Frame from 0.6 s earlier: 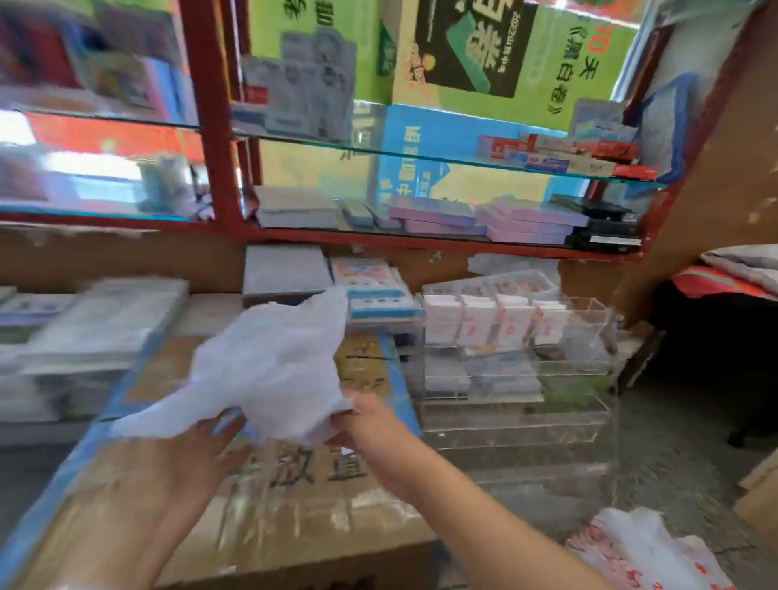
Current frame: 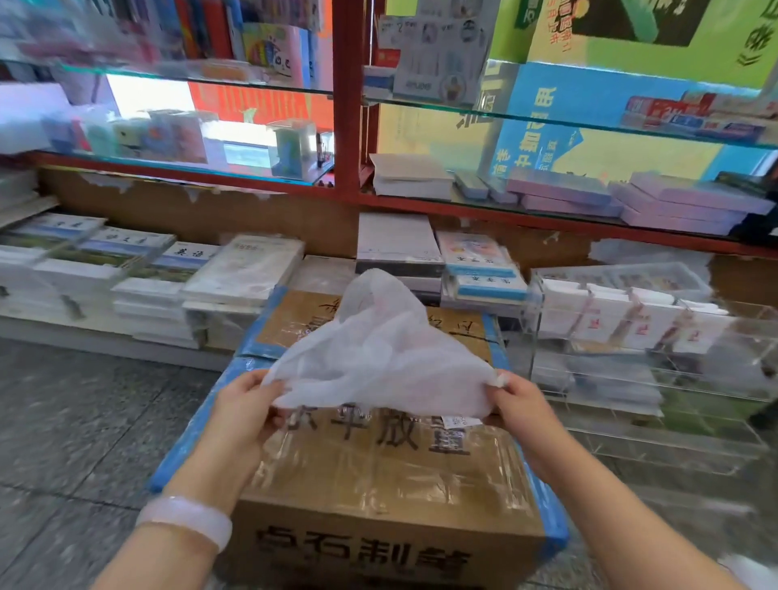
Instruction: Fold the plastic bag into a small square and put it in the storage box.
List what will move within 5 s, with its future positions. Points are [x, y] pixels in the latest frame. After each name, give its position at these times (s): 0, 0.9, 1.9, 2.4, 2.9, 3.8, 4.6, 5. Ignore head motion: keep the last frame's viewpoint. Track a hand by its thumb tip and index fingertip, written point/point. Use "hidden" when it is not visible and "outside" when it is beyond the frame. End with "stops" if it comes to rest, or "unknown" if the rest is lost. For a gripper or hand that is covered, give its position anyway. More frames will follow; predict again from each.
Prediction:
white plastic bag with red print: [379, 355] [344, 353] [392, 363] [403, 436] [407, 447] [394, 429] [400, 442] [405, 443]
left hand: [286, 384]/[292, 377] [347, 427]/[345, 386] [267, 380]/[266, 369] [278, 431]/[275, 417] [353, 375]/[338, 366] [310, 345]/[307, 324] [372, 410]/[351, 392] [359, 419]/[340, 372]
right hand: [484, 384]/[465, 390] [402, 455]/[388, 477] [520, 376]/[515, 356] [570, 446]/[564, 388] [444, 369]/[450, 342] [443, 356]/[435, 330] [368, 410]/[362, 381] [502, 381]/[506, 361]

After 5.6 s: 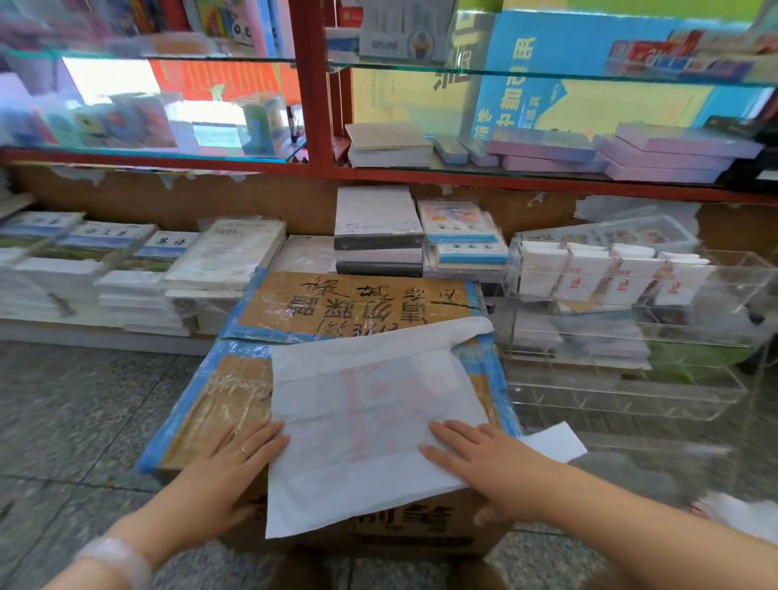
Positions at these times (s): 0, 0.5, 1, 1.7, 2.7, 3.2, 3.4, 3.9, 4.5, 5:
white plastic bag with red print: [371, 423] [370, 384] [352, 374] [348, 398] [343, 401] [353, 405] [351, 407] [345, 408] [348, 378] [347, 378]
left hand: [242, 543]/[289, 443] [273, 395]/[284, 399] [248, 375]/[245, 394] [247, 384]/[244, 398] [248, 371]/[244, 356] [289, 401]/[255, 370] [271, 401]/[233, 372] [259, 475]/[266, 405] [236, 386]/[236, 386] [233, 391]/[227, 380]
right hand: [466, 508]/[417, 434] [491, 424]/[470, 417] [469, 312]/[471, 316] [331, 408]/[316, 376] [331, 421]/[313, 385] [400, 385]/[394, 351] [432, 374]/[432, 342] [414, 423]/[405, 408] [415, 358]/[420, 355] [323, 402]/[311, 374]

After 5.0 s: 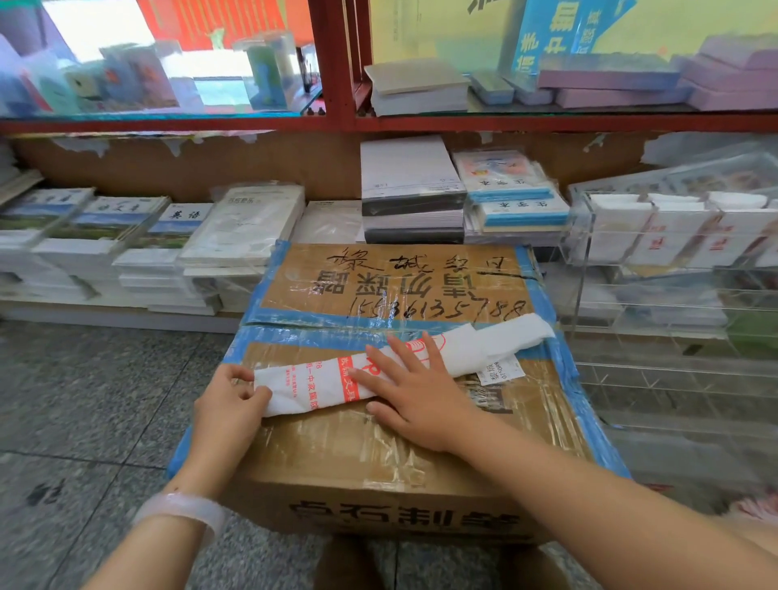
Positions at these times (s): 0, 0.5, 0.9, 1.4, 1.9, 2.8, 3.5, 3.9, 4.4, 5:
white plastic bag with red print: [389, 367] [394, 369] [401, 368] [407, 432] [427, 452] [449, 439] [426, 442] [465, 429] [449, 431] [375, 408]
left hand: [262, 386]/[255, 373] [349, 374]/[333, 340] [296, 376]/[278, 343] [380, 443]/[389, 456] [418, 477]/[427, 416] [402, 420]/[392, 437] [401, 419]/[388, 416] [421, 455]/[397, 421] [402, 550]/[391, 414] [358, 443]/[359, 428]
right hand: [366, 401]/[348, 364] [383, 396]/[362, 359] [471, 353]/[467, 319] [440, 502]/[405, 402] [420, 449]/[410, 429] [511, 405]/[516, 410] [431, 436]/[423, 402] [426, 455]/[394, 397] [485, 372]/[477, 341] [424, 475]/[394, 419]

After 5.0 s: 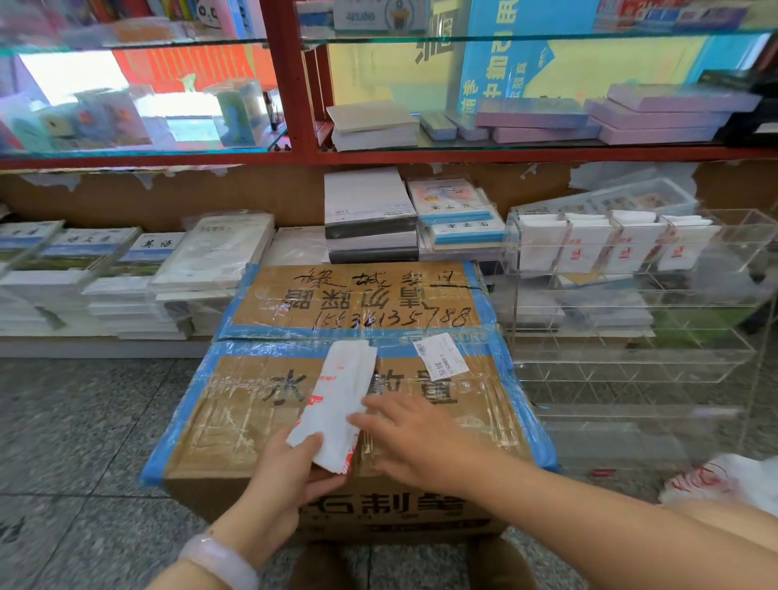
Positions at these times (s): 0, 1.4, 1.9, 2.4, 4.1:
white plastic bag with red print: [336, 404] [382, 416] [369, 445] [373, 448] [555, 363]
left hand: [320, 436]/[322, 424] [353, 395]/[355, 414] [354, 402]/[361, 411] [385, 502]/[364, 420] unknown
right hand: [380, 460]/[352, 411] [392, 404]/[394, 404] [365, 426]/[344, 386] [364, 417]/[346, 389] [584, 393]/[570, 380]

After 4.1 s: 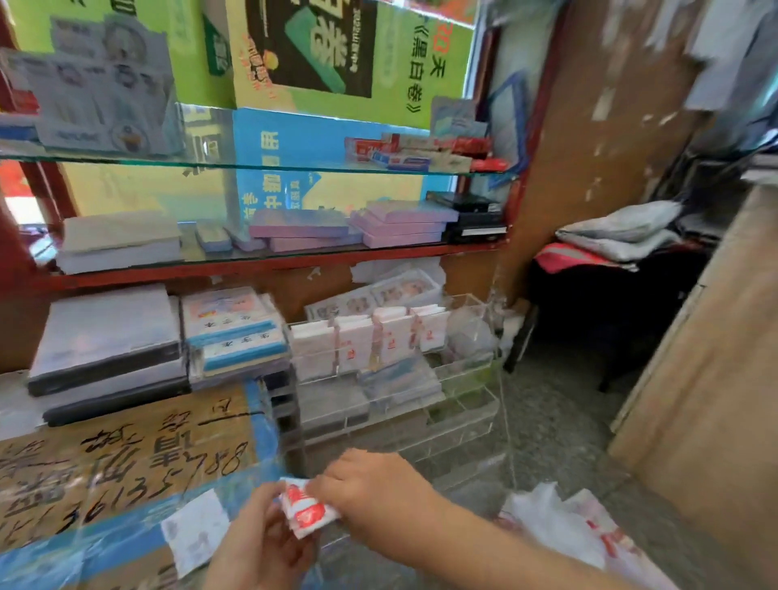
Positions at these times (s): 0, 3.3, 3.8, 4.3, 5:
white plastic bag with red print: hidden outside outside [317, 366] [37, 557]
right hand: [339, 533]/[325, 523] [586, 579]/outside outside [440, 377]/[417, 363] [238, 519]/[244, 434]

